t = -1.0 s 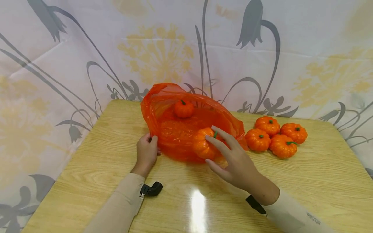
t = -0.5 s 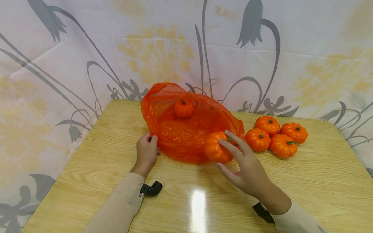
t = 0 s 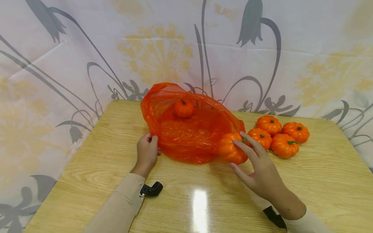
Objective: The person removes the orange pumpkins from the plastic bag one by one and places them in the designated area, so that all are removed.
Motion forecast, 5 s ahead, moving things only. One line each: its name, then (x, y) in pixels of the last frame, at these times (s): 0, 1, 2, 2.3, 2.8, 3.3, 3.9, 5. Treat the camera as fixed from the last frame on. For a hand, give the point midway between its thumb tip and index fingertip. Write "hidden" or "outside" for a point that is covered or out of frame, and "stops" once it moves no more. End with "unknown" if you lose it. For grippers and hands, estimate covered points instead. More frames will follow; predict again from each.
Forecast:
small orange pumpkin: (233, 148) (269, 138) (270, 151) (268, 155) (266, 155) (263, 152) (265, 150) (266, 149)
right hand: (235, 152) (270, 137) (268, 149) (265, 153) (264, 154) (262, 151) (263, 149) (257, 148)

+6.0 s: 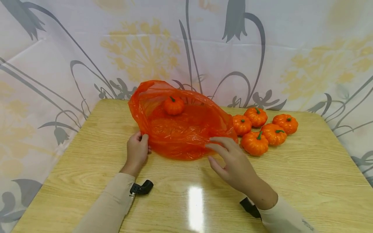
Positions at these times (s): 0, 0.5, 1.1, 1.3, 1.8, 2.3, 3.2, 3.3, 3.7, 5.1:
right hand: (208, 152) (194, 144) (176, 129) (172, 126) (169, 116) (171, 114) stops

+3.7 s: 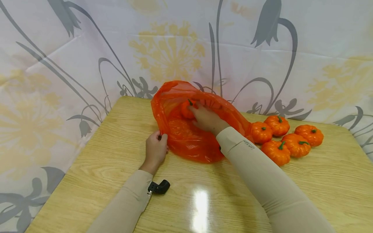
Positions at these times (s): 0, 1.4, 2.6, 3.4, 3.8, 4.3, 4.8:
small orange pumpkin: (190, 109) (191, 112) (188, 123) (188, 120) (189, 118) (199, 125) (219, 141)
right hand: (191, 115) (189, 113) (187, 120) (188, 118) (188, 120) (199, 127) (221, 143)

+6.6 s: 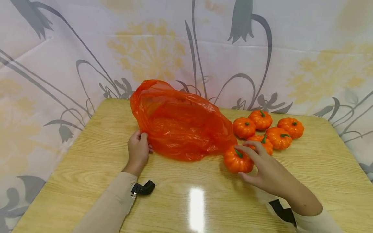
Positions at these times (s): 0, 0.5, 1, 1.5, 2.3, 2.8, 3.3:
small orange pumpkin: (238, 159) (241, 160) (243, 159) (244, 157) (246, 152) stops
right hand: (238, 160) (240, 160) (241, 159) (245, 157) (248, 152) stops

